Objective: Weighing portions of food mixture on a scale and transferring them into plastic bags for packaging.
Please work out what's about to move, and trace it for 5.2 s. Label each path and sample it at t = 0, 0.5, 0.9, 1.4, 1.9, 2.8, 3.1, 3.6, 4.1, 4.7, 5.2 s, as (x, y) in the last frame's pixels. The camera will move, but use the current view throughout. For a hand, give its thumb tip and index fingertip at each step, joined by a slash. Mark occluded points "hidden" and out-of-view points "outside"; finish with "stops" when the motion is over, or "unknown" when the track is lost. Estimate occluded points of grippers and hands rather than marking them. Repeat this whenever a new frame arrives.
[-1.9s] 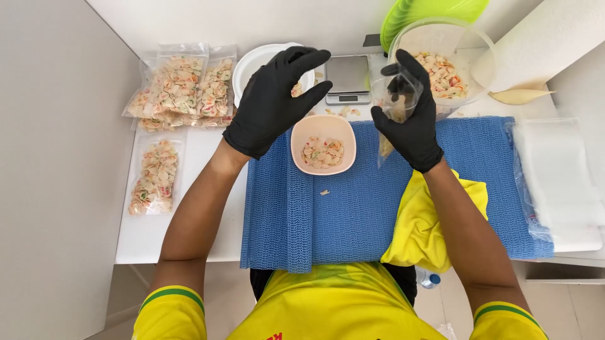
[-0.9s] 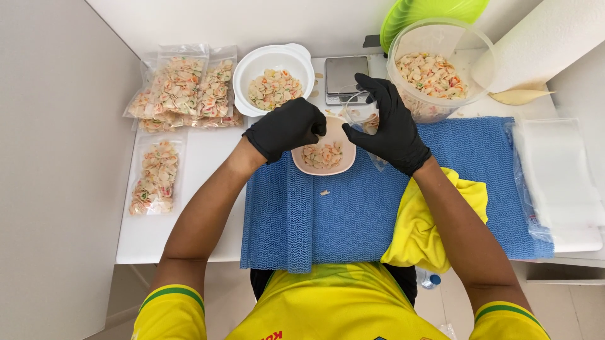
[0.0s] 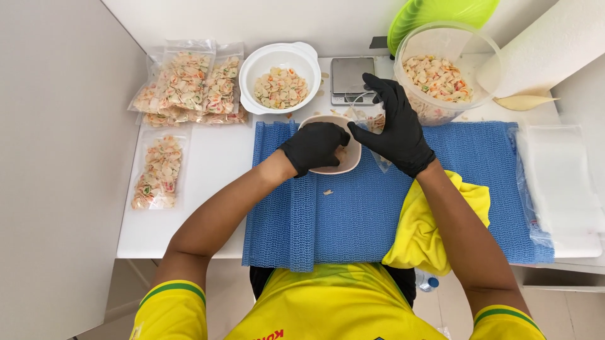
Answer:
left hand: (343, 157)/(347, 143) (333, 140)/(334, 132) (344, 91)/(354, 82) (330, 140)/(335, 126) (325, 140)/(329, 138) (325, 137)/(328, 125) (325, 151)/(328, 144) (345, 103)/(351, 95) (328, 160)/(342, 150) (337, 112)/(339, 106) (327, 142)/(326, 129)
right hand: (342, 129)/(362, 82) (347, 126)/(363, 86) (345, 125)/(363, 84) (343, 126)/(373, 75) (340, 128)/(369, 78) (348, 133)/(367, 80) (343, 128)/(366, 80) (342, 141)/(361, 85) (343, 130)/(367, 81) (343, 139)/(357, 86) (347, 131)/(361, 79)

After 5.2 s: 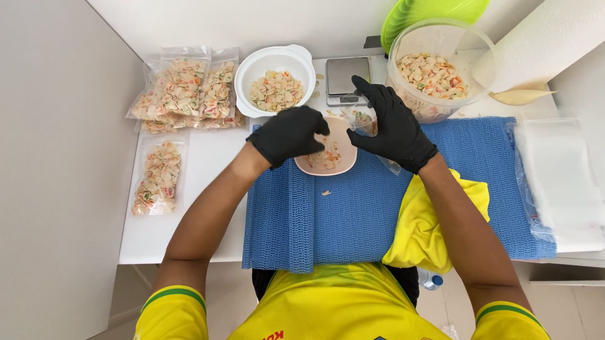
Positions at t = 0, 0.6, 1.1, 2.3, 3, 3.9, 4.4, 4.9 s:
left hand: (325, 145)/(323, 132) (318, 154)/(323, 145) (324, 143)/(327, 139) (331, 150)/(331, 143) (332, 103)/(335, 84) (326, 147)/(330, 146) (345, 111)/(355, 106) (315, 122)/(311, 105)

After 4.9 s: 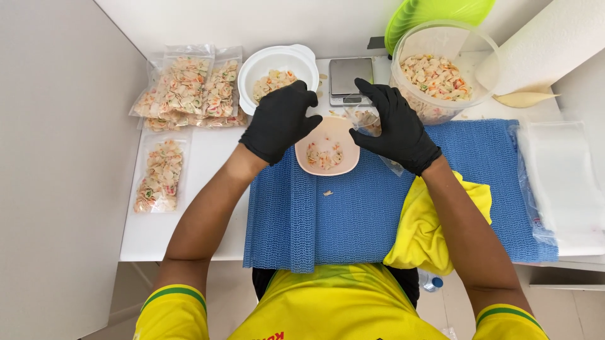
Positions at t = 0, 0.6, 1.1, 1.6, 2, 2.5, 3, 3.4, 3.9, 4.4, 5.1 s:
pink plastic bowl: (327, 146) (336, 130) (339, 107) (325, 86) (367, 46) (369, 38) (321, 63) (312, 73) (352, 64) (412, 51) (423, 52)
clear zip bag of food mixture: (369, 125) (369, 124) (394, 115) (395, 110) (382, 118) (379, 117) (382, 119) (384, 116) (375, 122) stops
left hand: (318, 120)/(315, 104) (333, 101)/(320, 98) (315, 74)/(322, 93) (293, 49)/(290, 81) outside/(341, 33) outside/(319, 31) (296, 11)/(305, 10) (294, 19)/(282, 32) unknown
right hand: (345, 135)/(358, 83) (343, 130)/(359, 82) (374, 110)/(400, 62) (377, 104)/(415, 55) (354, 112)/(413, 62) (354, 109)/(418, 62) (363, 105)/(419, 58) (363, 106)/(416, 58) (351, 112)/(412, 67) (350, 107)/(425, 69) (351, 106)/(417, 74)

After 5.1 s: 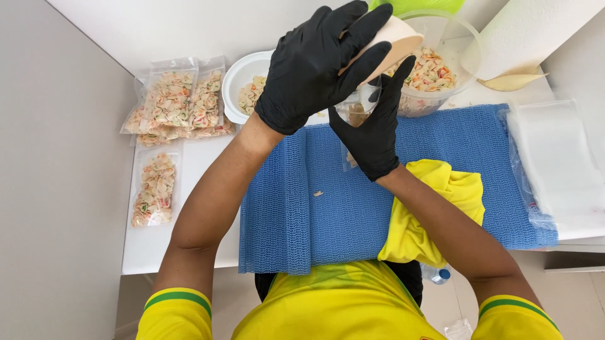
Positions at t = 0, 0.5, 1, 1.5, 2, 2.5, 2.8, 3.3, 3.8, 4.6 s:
pink plastic bowl: (383, 47) (377, 49) (387, 46) (307, 22) (253, 56) (329, 54) (336, 62) stops
clear zip bag of food mixture: (355, 119) (355, 120) (355, 122) (365, 119) (369, 108) (372, 112) (374, 114) (373, 113) (366, 117) (366, 118)
left hand: (379, 46)/(382, 6) (354, 55)/(361, 17) (371, 55)/(378, 14) outside/(247, 32) (204, 47)/(204, 28) (302, 34)/(301, 30) (308, 44)/(311, 36) (317, 34)/(311, 16) (313, 173)/(318, 150) (319, 138)/(322, 125)
right hand: (331, 105)/(391, 69) (330, 109)/(376, 63) (332, 110)/(360, 74) (347, 106)/(394, 63) (348, 99)/(390, 55) (356, 96)/(398, 46) (354, 100)/(396, 48) (352, 101)/(397, 52) (346, 103)/(389, 62) (348, 104)/(387, 61)

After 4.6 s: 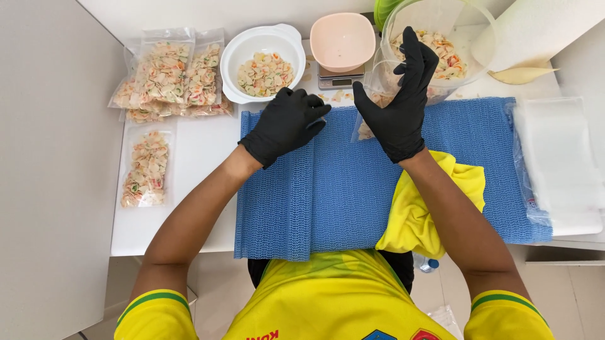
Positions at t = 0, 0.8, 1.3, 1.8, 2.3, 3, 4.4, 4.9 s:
clear zip bag of food mixture: (378, 99) (330, 117) (326, 118) (325, 121) (325, 123) (325, 121) (320, 162) (260, 142)
left hand: (324, 120)/(327, 106) (316, 102)/(315, 82) (304, 93)/(300, 86) (302, 96)/(300, 91) (303, 100)/(302, 96) (314, 105)/(308, 94) (310, 173)/(280, 111) (296, 165)/(198, 125)
right hand: (358, 84)/(407, 37) (344, 96)/(351, 71) (345, 88)/(352, 81) (342, 91)/(350, 89) (333, 99)/(344, 89) (339, 100)/(350, 89) (343, 113)/(341, 121) (250, 113)/(253, 112)

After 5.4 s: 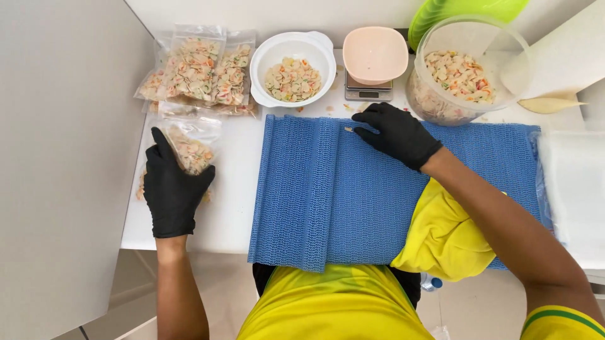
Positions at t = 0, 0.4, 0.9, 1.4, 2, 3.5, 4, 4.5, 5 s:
clear zip bag of food mixture: (191, 149) (200, 152) (196, 162) stops
small stray food flake: (349, 129) (365, 122) hidden hidden hidden hidden hidden hidden hidden
handful of food mixture: hidden hidden hidden hidden hidden (454, 76) (463, 63) (463, 66) (474, 49)
left hand: (211, 170)/(157, 128) (218, 157)/(185, 126) (335, 176)/(342, 154) (349, 113)/(352, 88) (358, 120)/(355, 90) (371, 166)/(373, 152) stops
right hand: (359, 127)/(354, 117) (353, 121)/(360, 117) (457, 60)/(471, 50) (448, 86)/(456, 66) (449, 95)/(452, 62) (440, 92)/(448, 66) (439, 88)/(457, 54) (442, 88)/(459, 55) (459, 66)/(464, 42)

